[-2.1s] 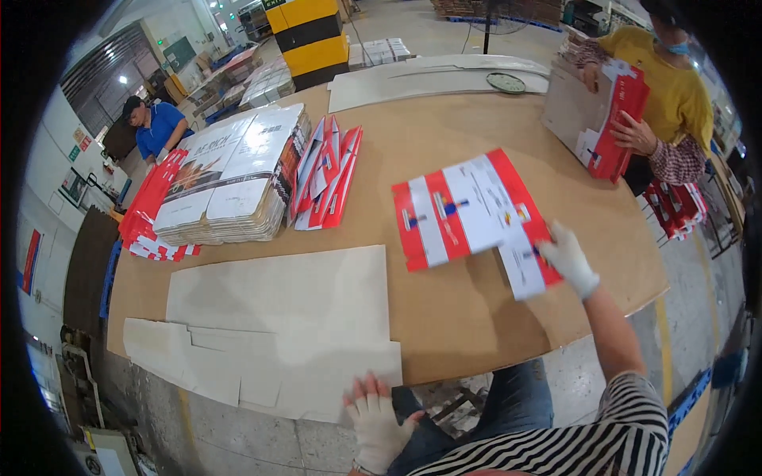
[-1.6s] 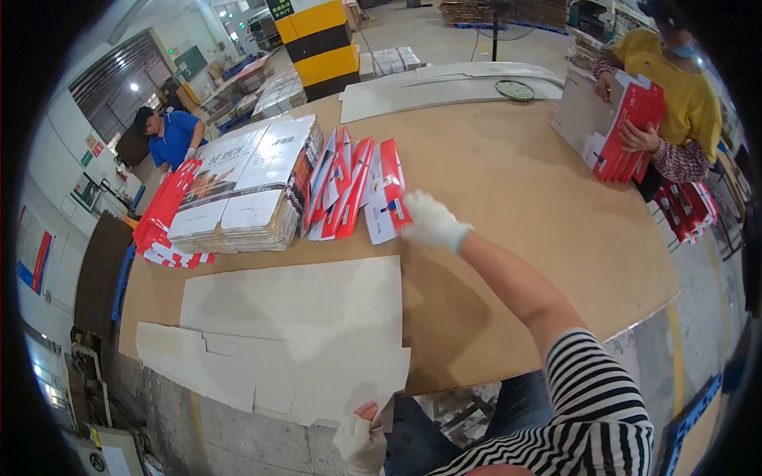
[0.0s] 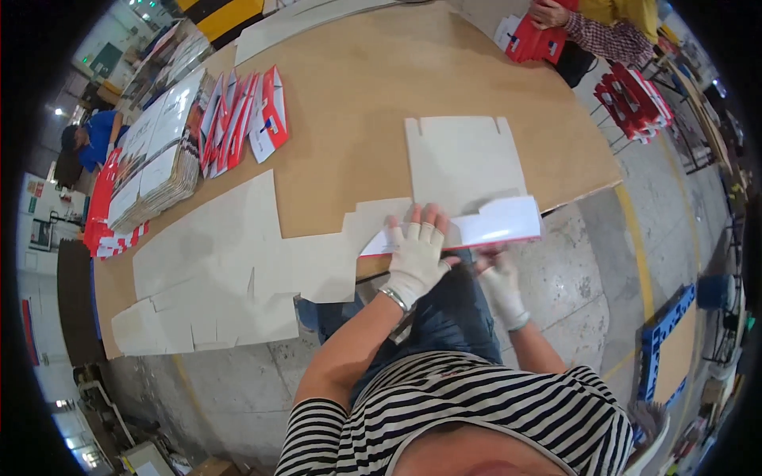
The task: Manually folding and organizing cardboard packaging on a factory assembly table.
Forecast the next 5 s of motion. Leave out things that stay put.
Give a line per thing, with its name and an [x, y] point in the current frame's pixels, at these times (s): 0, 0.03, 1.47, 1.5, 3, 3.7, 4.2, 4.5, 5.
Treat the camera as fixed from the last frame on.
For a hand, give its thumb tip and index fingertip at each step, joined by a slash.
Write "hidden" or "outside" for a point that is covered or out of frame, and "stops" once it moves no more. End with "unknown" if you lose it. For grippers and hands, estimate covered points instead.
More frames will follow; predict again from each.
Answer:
red and white cardboard carton: [443, 202] [452, 205] [399, 182] [399, 182] [412, 192] [418, 192] [347, 116] [297, 104] [300, 105]
red and white cardboard carton: [208, 268] [208, 268] [208, 268] [208, 268] [208, 268] [208, 268] [208, 268] [208, 280] [359, 225]
left hand: [448, 256]/[442, 215] [449, 260]/[446, 219] [344, 258]/[331, 243] [349, 257]/[332, 238] [371, 263]/[363, 226] [387, 232]/[360, 208] [317, 333]/[286, 311] [288, 319]/[281, 306] [343, 308]/[331, 267]
right hand: [478, 262]/[481, 252] [470, 261]/[471, 254] [465, 230]/[448, 201] [459, 232]/[437, 205] [425, 250]/[402, 236] [449, 288]/[448, 263] [422, 117]/[421, 112] [319, 113]/[325, 104] [467, 249]/[455, 246]

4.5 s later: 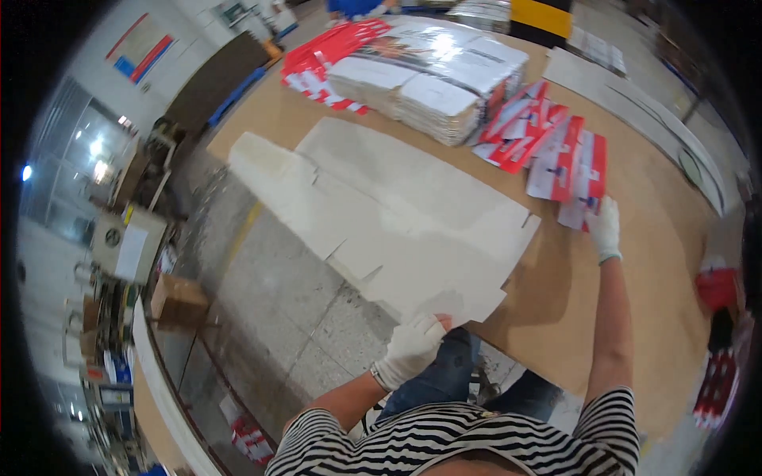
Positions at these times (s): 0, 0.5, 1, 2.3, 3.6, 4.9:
red and white cardboard carton: [399, 226] [551, 325] [572, 348] [577, 327] [592, 332] [590, 335]
left hand: [445, 335]/[451, 324] [478, 361]/[508, 333] [524, 350]/[533, 338] [491, 382]/[519, 358] [475, 318]/[481, 277] [517, 352]/[539, 323]
right hand: [590, 205]/[599, 204] [580, 407]/[579, 399] [579, 421]/[605, 404] [579, 386]/[592, 366] [542, 379]/[557, 352] [547, 375]/[548, 354]

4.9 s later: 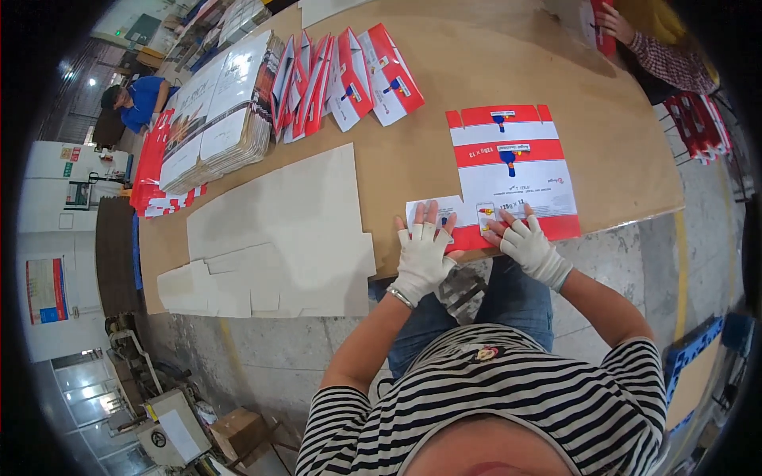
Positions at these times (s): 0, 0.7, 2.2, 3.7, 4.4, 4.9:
red and white cardboard carton: [507, 184] [522, 191] [401, 66] stops
red and white cardboard carton: [280, 238] [280, 238] [327, 243] [513, 212] [482, 192] [511, 174]
left hand: [459, 253]/[452, 215] [506, 271]/[482, 230] [422, 307]/[422, 297] [513, 263]/[513, 219] [452, 292]/[452, 254] [423, 243]/[419, 231]
right hand: [505, 248]/[487, 231] [525, 286]/[526, 273] [430, 300]/[406, 283] [518, 267]/[519, 248] [550, 222]/[542, 200] [561, 228]/[554, 197]

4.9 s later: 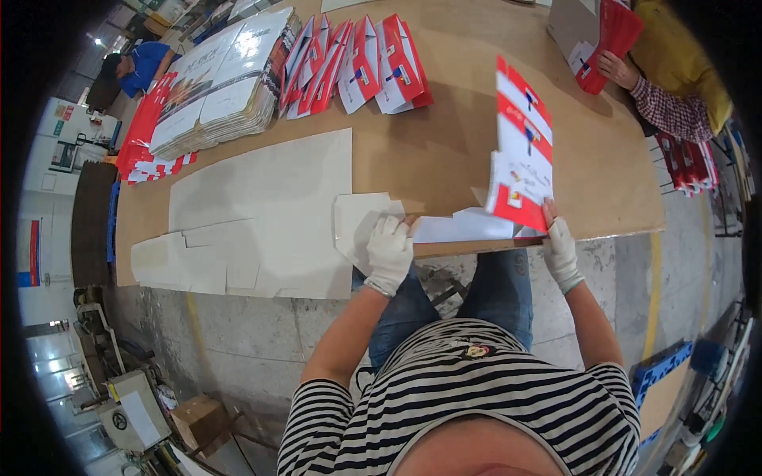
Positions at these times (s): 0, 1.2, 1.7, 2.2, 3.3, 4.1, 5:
red and white cardboard carton: [510, 173] [508, 187] [506, 186] [507, 184] [524, 198] [481, 94] [431, 60]
red and white cardboard carton: [256, 217] [256, 217] [256, 217] [256, 217] [256, 217] [256, 217] [405, 209]
left hand: [413, 232]/[410, 221] [423, 229]/[420, 199] [444, 246]/[444, 210] [445, 248]/[446, 215] [493, 259]/[476, 221] [362, 302]/[337, 269] [438, 302]/[429, 261]
right hand: [546, 233]/[544, 202] [501, 245]/[482, 224] [496, 250]/[479, 231] [497, 253]/[478, 236] [507, 288]/[519, 261] [545, 144]/[544, 134] [496, 258]/[486, 251]

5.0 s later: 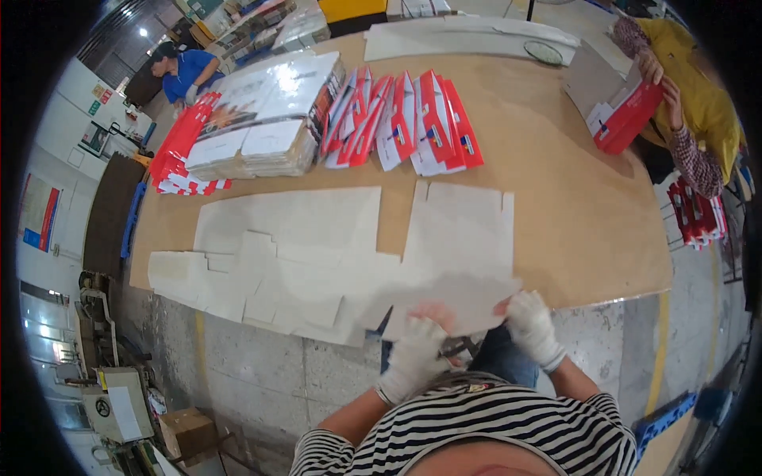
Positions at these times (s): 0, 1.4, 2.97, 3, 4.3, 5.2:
red and white cardboard carton: [429, 268] [531, 287] [519, 250] [517, 247] [515, 253] [519, 253]
left hand: [452, 359]/[448, 320] [511, 327]/[523, 292] [432, 290]/[429, 278] [434, 288]/[430, 274] [440, 289]/[431, 257] [460, 308]/[462, 272]
right hand: [510, 321]/[501, 315] [507, 328]/[503, 326] [557, 298]/[558, 272] [556, 299]/[557, 272] [507, 307]/[490, 289] [504, 315]/[489, 296]

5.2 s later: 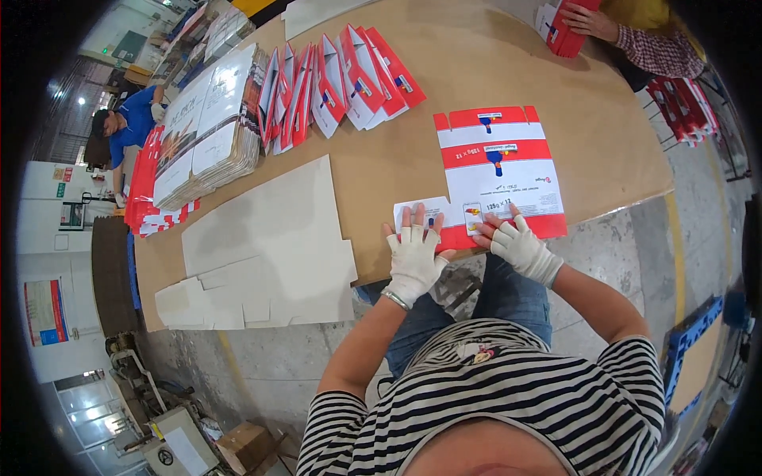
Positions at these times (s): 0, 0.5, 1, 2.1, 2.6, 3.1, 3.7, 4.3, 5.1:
red and white cardboard carton: [494, 182] [497, 186] [501, 122] [405, 62] stops
red and white cardboard carton: [264, 250] [264, 250] [264, 250] [440, 214] [479, 209] [480, 186] [518, 207] [492, 179] [500, 180]
left hand: [448, 254]/[439, 216] [452, 207]/[425, 181] [389, 293]/[352, 260] [388, 277]/[387, 252] [429, 252]/[426, 239] [479, 235]/[476, 213] [513, 272]/[510, 222] [411, 265]/[417, 253] [390, 270]/[352, 230]
right hand: [496, 251]/[475, 235] [510, 281]/[506, 255] [576, 153]/[575, 140] [543, 247]/[533, 244] [555, 253]/[563, 221] [568, 230]/[598, 220] [545, 232]/[550, 212] [554, 212]/[547, 186] [496, 256]/[484, 226]

